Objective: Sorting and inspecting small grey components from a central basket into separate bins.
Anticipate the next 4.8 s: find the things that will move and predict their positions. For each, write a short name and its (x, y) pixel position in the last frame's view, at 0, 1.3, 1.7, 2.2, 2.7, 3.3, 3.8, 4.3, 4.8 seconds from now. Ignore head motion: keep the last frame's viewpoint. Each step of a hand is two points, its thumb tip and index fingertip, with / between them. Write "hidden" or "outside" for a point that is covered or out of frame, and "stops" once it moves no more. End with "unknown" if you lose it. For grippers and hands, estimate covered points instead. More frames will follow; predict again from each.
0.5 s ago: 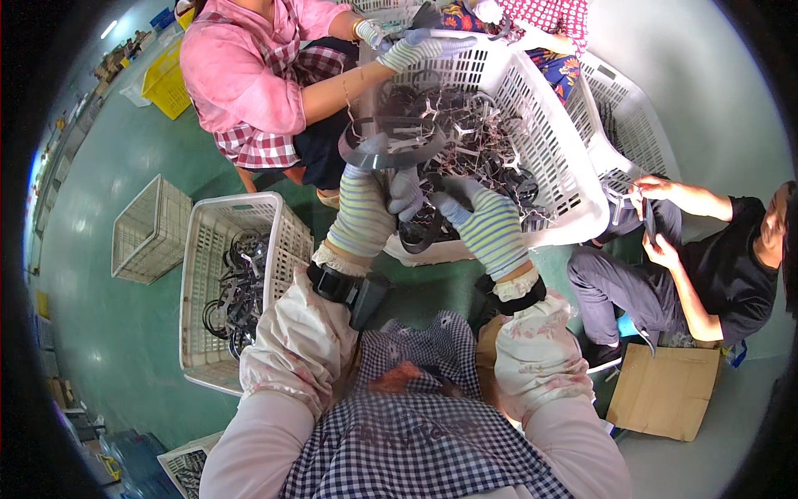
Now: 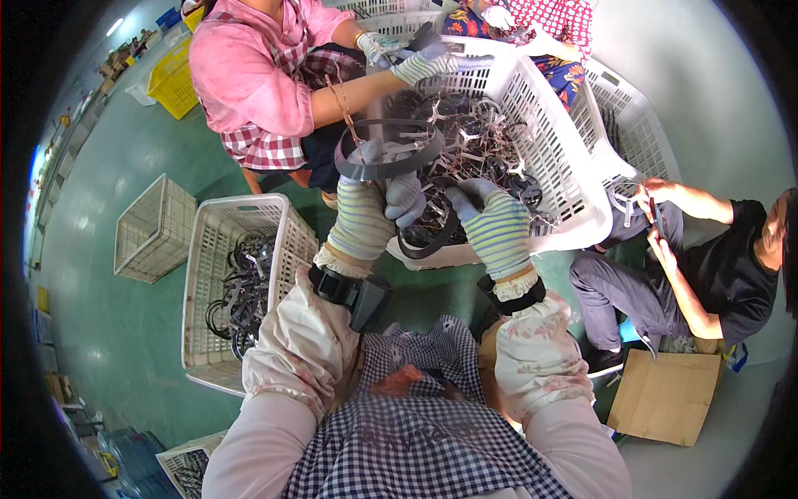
grey ring on wire rack: (388, 148) (440, 173) (460, 194) (451, 201) (452, 182) (428, 167) (430, 174) (381, 131) (397, 157)
grey ring band: (431, 215) (524, 155) (517, 163) (480, 182) (486, 152) (449, 143) (445, 140) (384, 94) (412, 127)
grey ring band: (421, 235) (379, 174) (397, 182) (388, 197) (397, 210) (410, 229) (426, 241) (418, 214) (490, 168)
left hand: (369, 141)/(430, 142) (451, 181)/(443, 175) (467, 207)/(459, 199) (453, 213)/(452, 200) (455, 186)/(457, 187) (418, 167)/(437, 190) (406, 165)/(432, 199) (351, 136)/(391, 140) (392, 150)/(415, 170)
right hand: (453, 194)/(464, 190) (567, 168)/(552, 161) (565, 175)/(546, 166) (499, 211)/(490, 200) (480, 221)/(521, 138) (461, 217)/(515, 139) (456, 207)/(493, 145) (460, 195)/(456, 193) (538, 168)/(499, 145)

